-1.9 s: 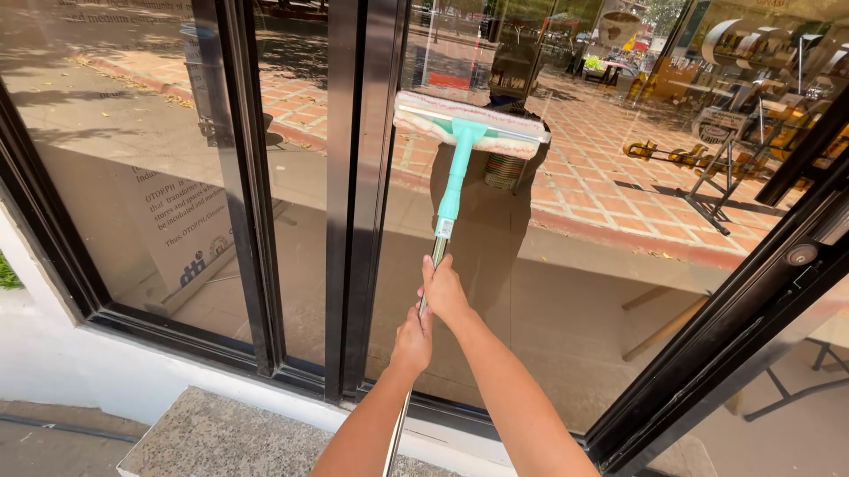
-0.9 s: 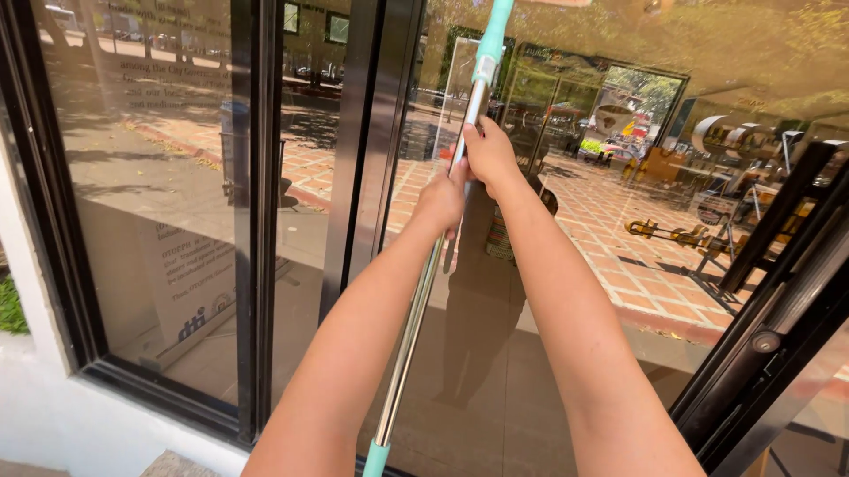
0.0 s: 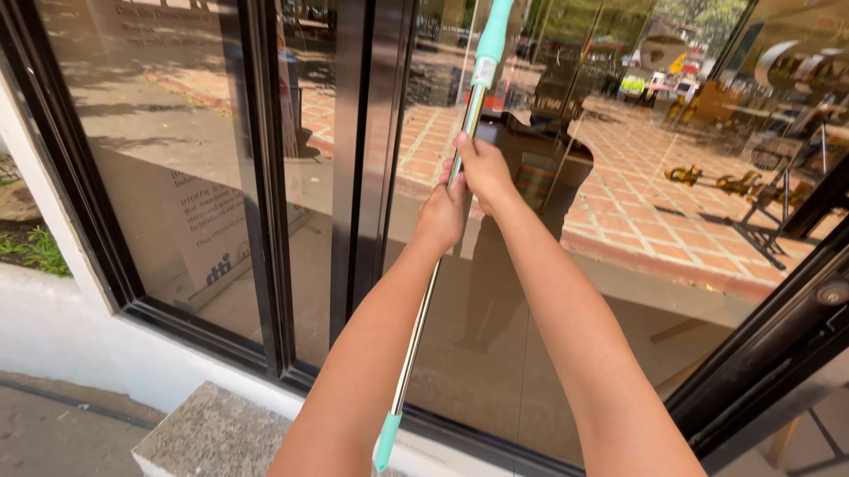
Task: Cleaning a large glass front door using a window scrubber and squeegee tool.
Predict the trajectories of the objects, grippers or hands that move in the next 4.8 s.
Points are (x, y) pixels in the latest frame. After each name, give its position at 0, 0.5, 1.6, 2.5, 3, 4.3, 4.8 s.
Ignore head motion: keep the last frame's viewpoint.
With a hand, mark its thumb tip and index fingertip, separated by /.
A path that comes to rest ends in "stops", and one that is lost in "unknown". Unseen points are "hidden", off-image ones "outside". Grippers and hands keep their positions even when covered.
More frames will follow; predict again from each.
teal window scrubber-squeegee with metal pole: (476, 103) (450, 251) (454, 230) (463, 220) (444, 352) (453, 299) (434, 369)
left hand: (465, 175)/(456, 196) (438, 302)/(430, 308) (442, 293)/(434, 297) (446, 288)/(441, 287) (430, 419)/(430, 413) (436, 355)/(438, 350) (427, 418)/(427, 408)
right hand: (458, 134)/(448, 145) (435, 273)/(427, 283) (441, 254)/(437, 270) (451, 241)/(447, 259) (434, 372)/(431, 386) (441, 317)/(441, 328) (423, 384)/(428, 393)

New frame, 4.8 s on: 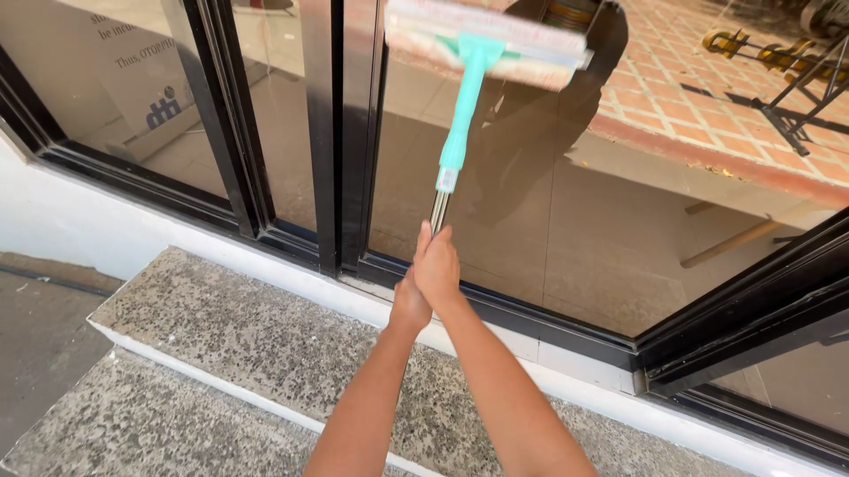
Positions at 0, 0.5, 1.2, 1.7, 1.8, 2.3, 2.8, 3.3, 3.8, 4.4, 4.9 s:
teal window scrubber-squeegee with metal pole: (440, 208) (416, 276) (431, 166) (429, 173) (421, 194) (386, 299) (400, 243) (428, 134) (401, 250) (393, 299) (413, 229)
left hand: (432, 270)/(431, 260) (404, 327)/(402, 316) (405, 241)/(406, 231) (400, 242)/(404, 236) (397, 256)/(400, 253) (368, 346)/(367, 347) (381, 295)/(385, 311) (389, 259)/(393, 271) (373, 340)/(375, 350) (365, 387)/(365, 397) (378, 331)/(382, 348)
right hand: (425, 225)/(432, 241) (403, 291)/(411, 302) (414, 186)/(416, 203) (413, 190)/(414, 207) (404, 211)/(405, 228) (370, 312)/(370, 326) (391, 249)/(391, 250) (419, 136)/(417, 147) (392, 256)/(390, 265) (382, 303)/(383, 312) (403, 232)/(401, 246)

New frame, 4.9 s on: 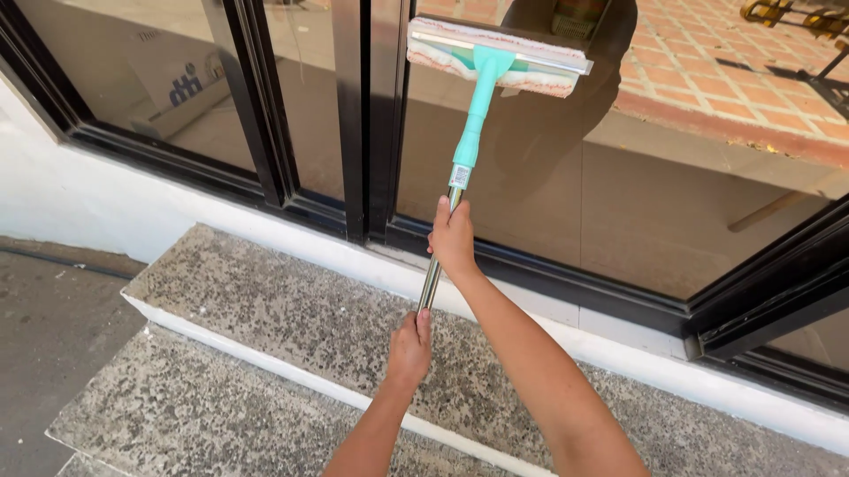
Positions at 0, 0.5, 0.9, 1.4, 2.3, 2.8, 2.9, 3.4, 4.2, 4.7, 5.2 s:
teal window scrubber-squeegee with metal pole: (455, 197) (446, 223) (432, 273) (428, 305) (432, 306) (434, 279) (439, 262) (483, 123) outside outside outside
left hand: (421, 310)/(425, 330) (415, 330)/(402, 338) (407, 373)/(407, 386) (407, 393)/(409, 410) (422, 346)/(420, 363) (427, 323)/(417, 336) (425, 309)/(416, 319) (471, 198)/(463, 231) outside outside outside
right hand: (447, 199)/(443, 216) (436, 223)/(433, 238) (421, 273)/(423, 285) (419, 306)/(420, 313) (430, 300)/(426, 311) (433, 269)/(426, 283) (436, 253)/(429, 267) (483, 108)/(473, 135) outside outside outside

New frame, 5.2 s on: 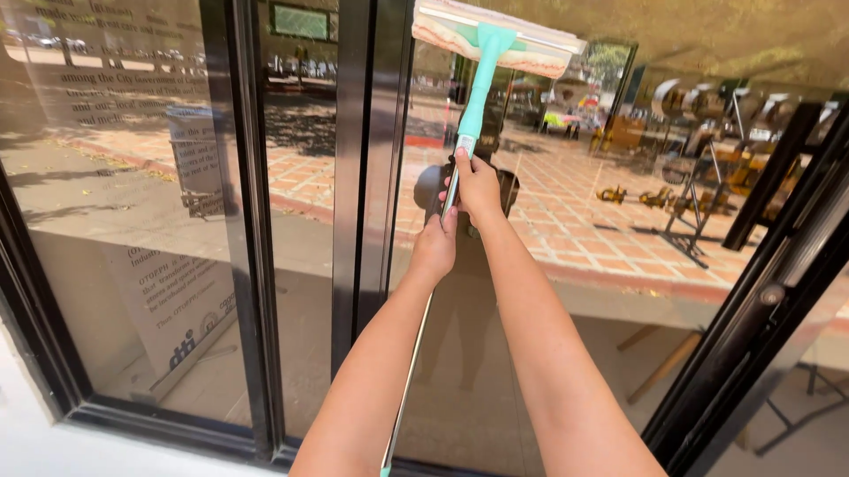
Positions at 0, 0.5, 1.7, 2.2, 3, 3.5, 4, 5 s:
teal window scrubber-squeegee with metal pole: (460, 162) (436, 257) (536, 175) (566, 305) (588, 361) (649, 246) (620, 365) (700, 363)
left hand: (453, 210)/(448, 229) (431, 297)/(430, 318) (533, 228)/(535, 240) (567, 350)/(571, 355) (590, 405)/(591, 414) (651, 303)/(638, 304) (625, 417)/(611, 418) (712, 415)/(703, 415)
right hand: (459, 151)/(460, 159) (435, 245)/(439, 248) (536, 157)/(537, 158) (566, 290)/(561, 285) (587, 346)/(580, 345) (657, 226)/(641, 231) (629, 346)/(618, 349) (703, 343)/(691, 341)

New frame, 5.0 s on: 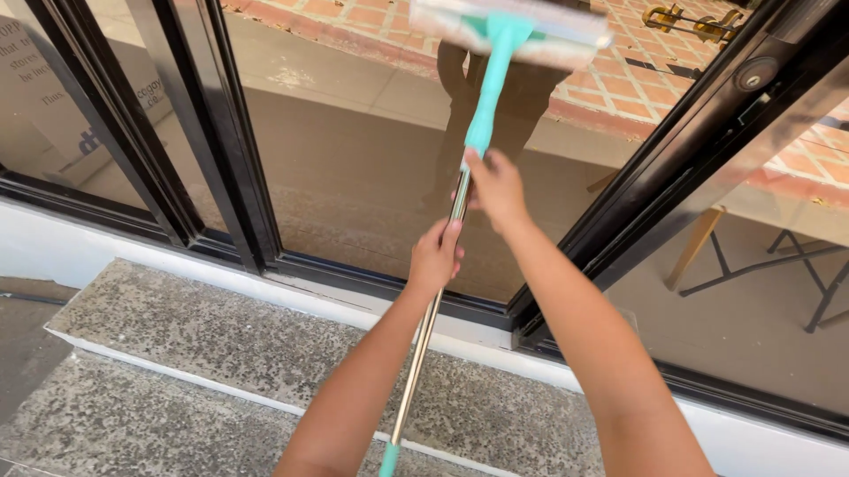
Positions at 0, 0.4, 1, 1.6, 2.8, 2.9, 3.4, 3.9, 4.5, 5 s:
teal window scrubber-squeegee with metal pole: (467, 175) (527, 129) (505, 225) (484, 289) (578, 117) (598, 94) (575, 130) (542, 227) (512, 287) (489, 314)
left hand: (455, 225)/(461, 229) (522, 177)/(526, 181) (500, 265)/(502, 266) (477, 323)/(478, 327) (566, 176)/(567, 179) (584, 155)/(585, 159) (559, 185)/(560, 189) (533, 264)/(531, 273) (505, 317)/(506, 331) (479, 335)/(484, 349)
right hand: (464, 150)/(478, 154) (535, 99)/(525, 108) (511, 204)/(509, 209) (489, 267)/(486, 274) (589, 85)/(582, 97) (607, 56)/(604, 69) (588, 97)/(579, 106) (552, 202)/(544, 206) (515, 269)/(512, 271) (489, 300)/(488, 305)

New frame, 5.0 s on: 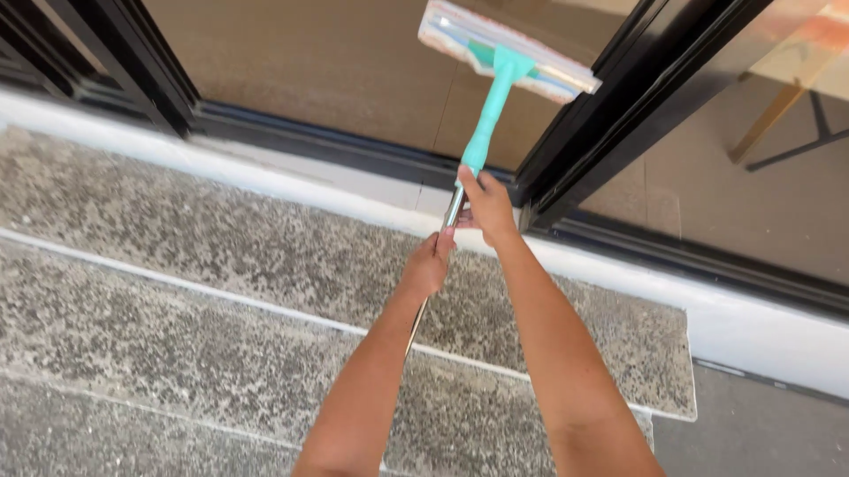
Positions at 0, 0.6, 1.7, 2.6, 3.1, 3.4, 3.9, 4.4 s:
teal window scrubber-squeegee with metal pole: (460, 193) (443, 229) (463, 217) (451, 17) hidden hidden hidden hidden
left hand: (442, 225)/(452, 245) (431, 257)/(438, 279) (445, 262)/(460, 291) (415, 131)/(434, 179) unknown
right hand: (459, 170)/(459, 179) (442, 206)/(448, 213) (448, 194)/(464, 203) outside unknown

